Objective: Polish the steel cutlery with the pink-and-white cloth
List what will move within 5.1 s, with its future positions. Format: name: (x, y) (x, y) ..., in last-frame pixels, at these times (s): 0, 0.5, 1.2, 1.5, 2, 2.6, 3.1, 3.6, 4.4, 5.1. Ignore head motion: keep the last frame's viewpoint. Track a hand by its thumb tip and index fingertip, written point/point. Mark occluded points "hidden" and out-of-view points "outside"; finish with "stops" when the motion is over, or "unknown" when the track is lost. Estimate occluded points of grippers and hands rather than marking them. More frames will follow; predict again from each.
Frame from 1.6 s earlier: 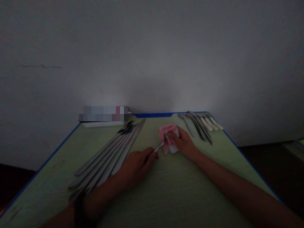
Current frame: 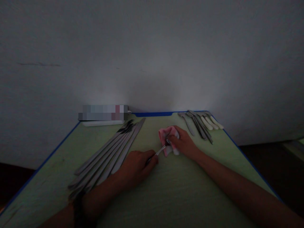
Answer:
pink-and-white cloth: (169, 140) (169, 139) (169, 140) (168, 140) (172, 135) (173, 134) (171, 135) (171, 135) (171, 137) (169, 139)
left hand: (157, 157)/(153, 166) (156, 153)/(155, 161) (157, 155)/(155, 163) (158, 157)/(153, 165) (160, 168)/(159, 169) (159, 162)/(161, 160) (160, 164)/(163, 144) (159, 163)/(164, 145) (158, 161)/(163, 145) (158, 163)/(162, 145)
right hand: (170, 137)/(166, 133) (171, 132)/(167, 131) (168, 133)/(166, 135) (167, 135)/(165, 135) (171, 128)/(169, 129) (173, 126)/(169, 126) (171, 128)/(167, 127) (170, 129)/(167, 128) (172, 133)/(170, 132) (169, 135)/(167, 134)

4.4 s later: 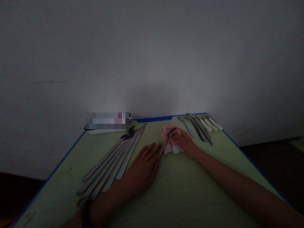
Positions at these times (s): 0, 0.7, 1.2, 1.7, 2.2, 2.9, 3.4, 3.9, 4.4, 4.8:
right hand: (172, 136)/(170, 136) (169, 139)/(167, 138) (171, 136)/(169, 136) (171, 136)/(169, 135) (177, 128)/(172, 131) (171, 132)/(168, 132) (172, 135)/(169, 135) (173, 138)/(170, 134) (172, 138)/(169, 134) (170, 136)/(169, 134)

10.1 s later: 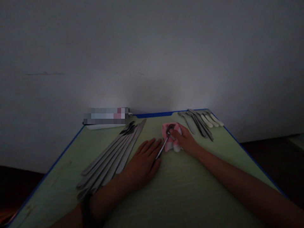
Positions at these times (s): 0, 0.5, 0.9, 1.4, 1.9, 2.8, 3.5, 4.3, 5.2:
right hand: (170, 130)/(168, 129) (170, 130)/(168, 129) (170, 129)/(167, 131) (176, 123)/(171, 128) (171, 130)/(170, 127) (171, 135)/(168, 132) stops

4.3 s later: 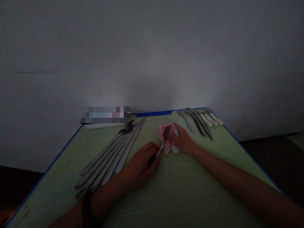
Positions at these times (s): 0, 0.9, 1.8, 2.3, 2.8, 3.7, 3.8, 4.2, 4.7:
left hand: (160, 158)/(162, 162) (160, 159)/(161, 163) (161, 158)/(161, 164) (158, 153)/(160, 155) (158, 154)/(158, 161) (160, 156)/(157, 162) (160, 156)/(157, 162) (162, 161)/(157, 166) (162, 159)/(158, 167)
right hand: (169, 135)/(167, 132) (168, 135)/(167, 132) (168, 135)/(166, 132) (173, 124)/(169, 129) (178, 123)/(172, 131) (169, 129)/(168, 131) (172, 127)/(167, 131) (167, 131)/(165, 133) (166, 133)/(164, 134)

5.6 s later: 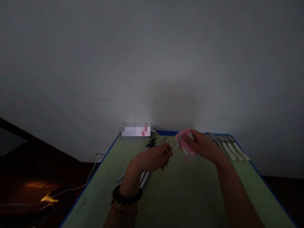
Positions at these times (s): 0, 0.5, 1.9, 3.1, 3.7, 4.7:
pink-and-white cloth: (185, 142) (176, 139) (195, 153) (193, 161) (197, 159) (195, 168)
steel spoon: (174, 149) (169, 143) hidden hidden hidden hidden
left hand: (172, 154)/(170, 160) (171, 147)/(170, 154) (176, 143)/(181, 135) (185, 154)/(183, 158) (186, 145)/(183, 156) (188, 152)/(183, 169)
right hand: (183, 138)/(181, 140) (176, 138)/(174, 133) (197, 148)/(187, 142) (192, 156)/(191, 158) (195, 156)/(195, 161) (191, 165)/(192, 165)

